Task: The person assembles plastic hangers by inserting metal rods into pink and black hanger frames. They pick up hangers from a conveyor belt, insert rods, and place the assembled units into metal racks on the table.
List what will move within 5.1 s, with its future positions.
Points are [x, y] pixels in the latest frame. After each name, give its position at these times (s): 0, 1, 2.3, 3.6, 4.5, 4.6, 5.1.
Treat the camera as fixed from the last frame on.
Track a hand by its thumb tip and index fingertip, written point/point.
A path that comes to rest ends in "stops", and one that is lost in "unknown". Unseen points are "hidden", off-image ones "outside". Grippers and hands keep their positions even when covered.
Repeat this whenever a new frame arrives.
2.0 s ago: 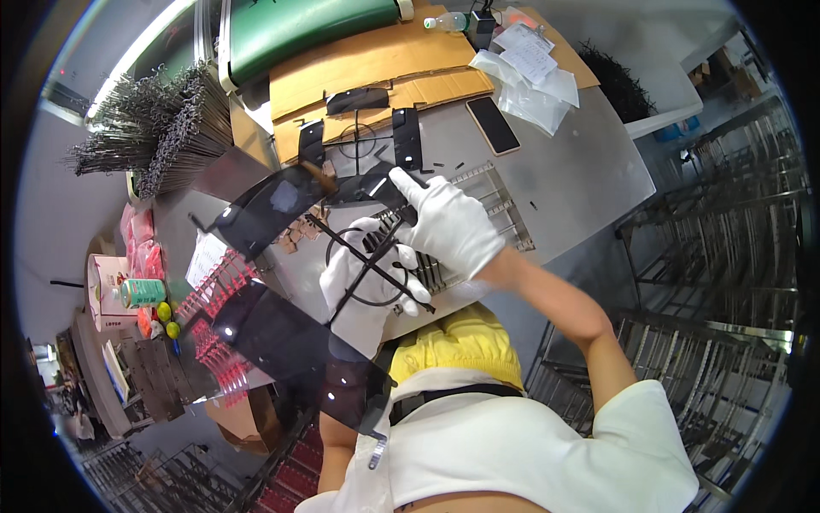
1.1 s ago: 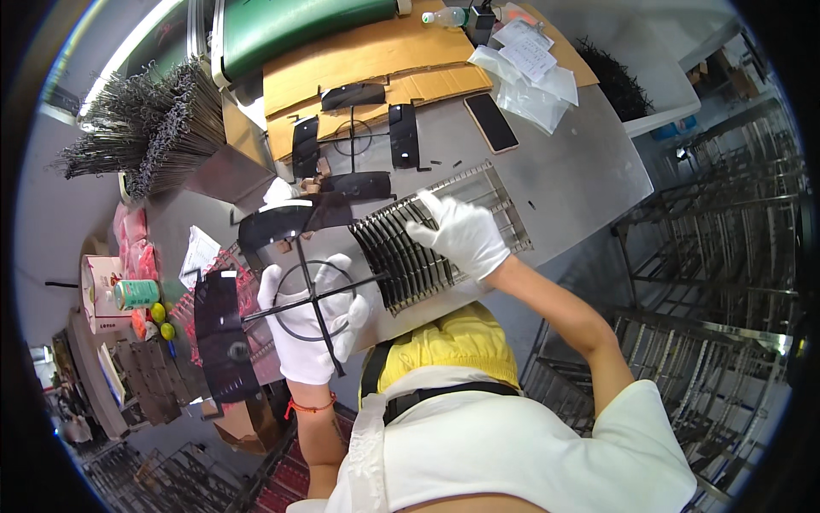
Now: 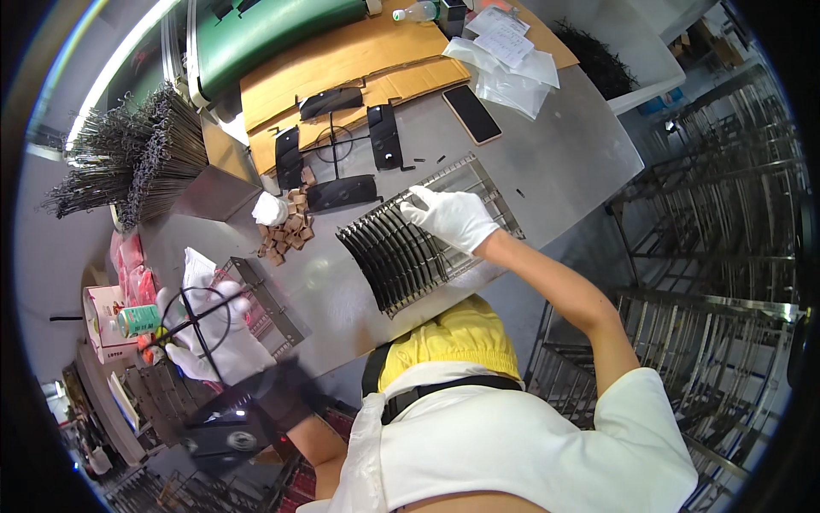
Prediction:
black cross-and-ring plastic runner: [333, 144] [333, 144] [333, 144] [340, 143] [310, 204] [280, 217] [296, 250]
curved black plastic lens: [250, 413] [433, 214] [436, 236] hidden hidden hidden hidden
curved black plastic lens: [384, 136] [384, 136] [384, 136] [386, 134] [383, 164] [449, 176] [445, 218]
curved black plastic lens: [331, 101] [331, 101] [331, 101] [326, 99] [302, 135] [295, 144] [327, 177]
curved black plastic lens: [288, 156] [288, 156] [288, 156] [291, 155] [205, 211] [193, 227] [218, 242]
curved black plastic lens: [341, 192] [341, 192] [341, 192] [346, 193] [314, 305] [280, 323] [278, 348]
left hand: [162, 351]/[168, 280] [339, 139]/[331, 97] [389, 197]/[395, 184] [453, 243]/[441, 208] [303, 182]/[281, 160] [247, 217]/[265, 166] [257, 244]/[284, 197]
right hand: [407, 209]/[421, 195] [441, 241]/[440, 213] [432, 225]/[449, 205] [376, 142]/[398, 99] [402, 191]/[374, 158] [454, 198]/[440, 161] [430, 222]/[443, 188]

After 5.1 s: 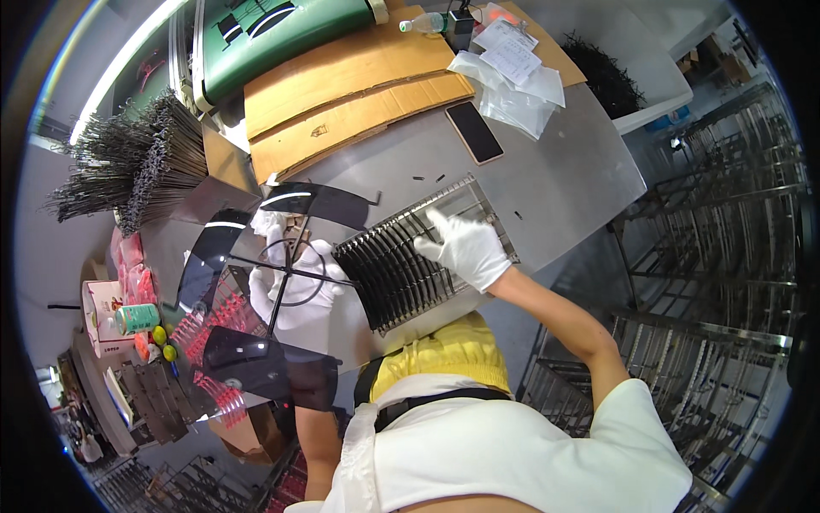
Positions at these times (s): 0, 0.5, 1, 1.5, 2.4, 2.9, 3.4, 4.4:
black cross-and-ring plastic runner: [287, 271] [295, 284] [376, 317] [262, 285] [221, 293] hidden hidden hidden
curved black plastic lens: [316, 203] [447, 208] hidden hidden hidden hidden hidden hidden
curved black plastic lens: [211, 260] [246, 236] [361, 197] [446, 228] [445, 244] hidden hidden hidden
curved black plastic lens: [269, 367] [216, 354] [257, 296] [207, 363] [230, 397] [384, 204] hidden hidden
left hand: [248, 269]/[274, 221] [252, 267]/[319, 239] [338, 258]/[420, 271] [230, 277]/[279, 234] [190, 311]/[210, 257] [384, 269]/[393, 247] [523, 270]/[524, 218] [338, 252]/[302, 231]
right hand: [421, 245]/[435, 211] [446, 227]/[436, 193] [395, 245]/[377, 176] [456, 244]/[450, 233] [442, 247]/[456, 215] [420, 238]/[397, 201] [453, 262]/[459, 249] [290, 6]/outside

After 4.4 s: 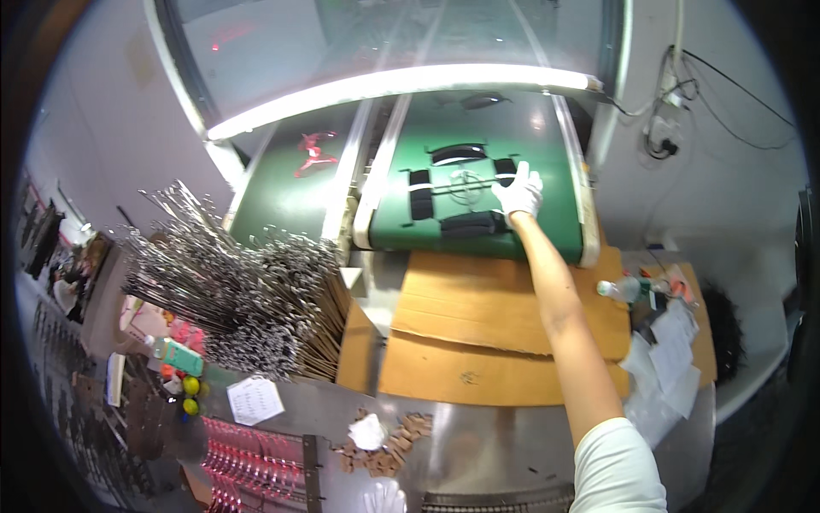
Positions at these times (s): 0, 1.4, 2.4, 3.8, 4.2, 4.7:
black cross-and-ring plastic runner: [464, 187] hidden hidden outside outside hidden
curved black plastic lens: [457, 154] hidden hidden hidden outside hidden
curved black plastic lens: [420, 194] hidden hidden outside outside outside
curved black plastic lens: [471, 224] hidden hidden outside outside outside
left hand: outside/[404, 486] outside outside outside outside outside

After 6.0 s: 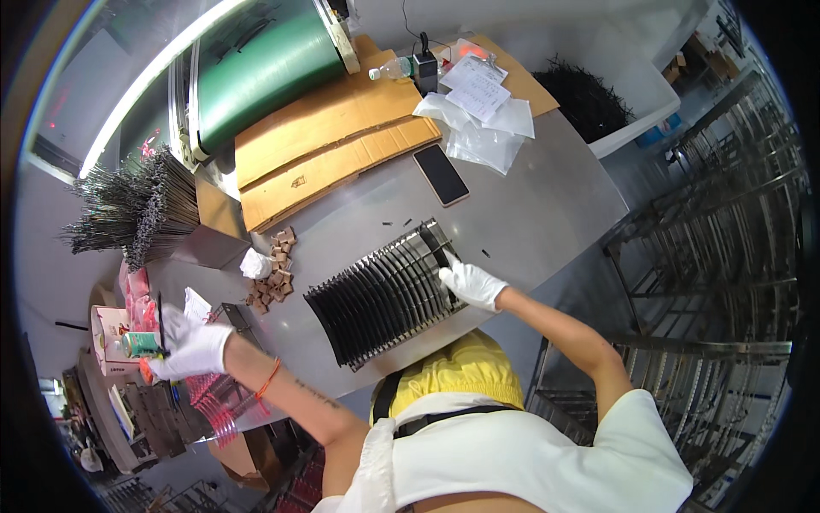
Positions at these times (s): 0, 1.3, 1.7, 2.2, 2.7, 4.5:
curved pink plastic runner: hidden hidden hidden [148, 174] [148, 174] [157, 295]
left hand: [154, 318]/[155, 287] [481, 273]/[458, 239] [373, 376]/[377, 366] [255, 400]/[256, 388] [203, 406]/[202, 400] [117, 359]/[106, 336]
right hand: [452, 279]/[453, 275] [457, 185]/[446, 179] [263, 305]/[248, 269] [192, 364]/[171, 336] [155, 268]/[149, 242] [89, 337]/[98, 340]

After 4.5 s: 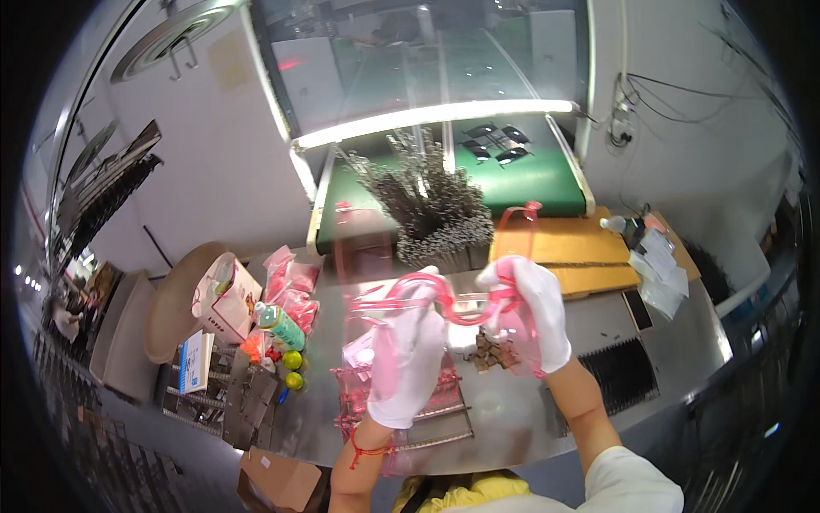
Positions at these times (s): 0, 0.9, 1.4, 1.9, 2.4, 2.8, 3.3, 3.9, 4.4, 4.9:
pink translucent eyeglass frame: [515, 289] [478, 290] [598, 321] [523, 363] [415, 446] hidden hidden hidden hidden hidden
pink translucent eyeglass frame: [363, 308] [307, 371] [416, 352] [373, 384] [267, 484] [313, 400] [319, 377] [454, 435] [425, 437] hidden
curved pink plastic runner: [442, 298] [374, 313] [485, 313] [425, 337] [312, 455] [413, 397] [425, 387] [414, 398] hidden hidden
left hand: [421, 320]/[430, 288] [417, 321]/[415, 332] [517, 331]/[523, 335] [454, 365]/[454, 368] [304, 455]/[311, 451] [345, 431]/[354, 424] [328, 436]/[335, 426] [361, 406]/[361, 398] [250, 309]/[240, 300] [414, 450]/[419, 429]
right hand: [520, 263]/[480, 279] [534, 306]/[496, 282] [604, 278]/[549, 282] [498, 363]/[489, 340] [406, 429]/[407, 434] [406, 435]/[415, 434] [400, 432]/[408, 436] [412, 429]/[418, 433] [413, 427]/[423, 430] [447, 429]/[451, 420]

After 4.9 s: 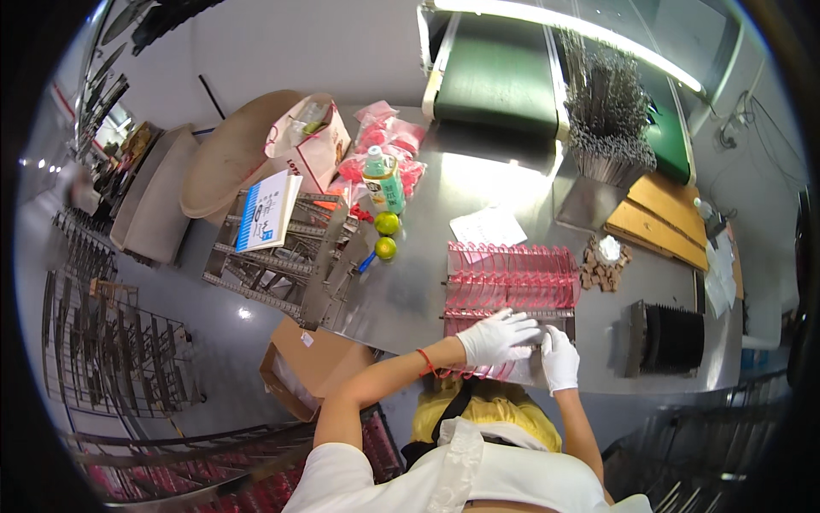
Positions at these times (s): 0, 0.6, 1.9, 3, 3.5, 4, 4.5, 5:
black cross-and-ring plastic runner: [637, 93] [637, 93] [637, 93] [639, 109] [680, 144] [785, 232] [788, 314] [744, 303]
curved black plastic lens: hidden hidden hidden [631, 131] [659, 167] [742, 276] hidden hidden
left hand: [522, 353]/[534, 331] [510, 343]/[524, 335] [682, 387]/[682, 382] [601, 375]/[596, 374] [609, 345]/[603, 344] [698, 255]/[696, 237] [765, 318]/[771, 272] [723, 286]/[722, 284]
right hand: [546, 338]/[550, 329] [529, 352]/[537, 348] [719, 307]/[731, 296] [633, 145]/[637, 120] [659, 176]/[664, 162] [743, 278]/[749, 262] [744, 359]/[767, 318] [712, 316]/[721, 294]

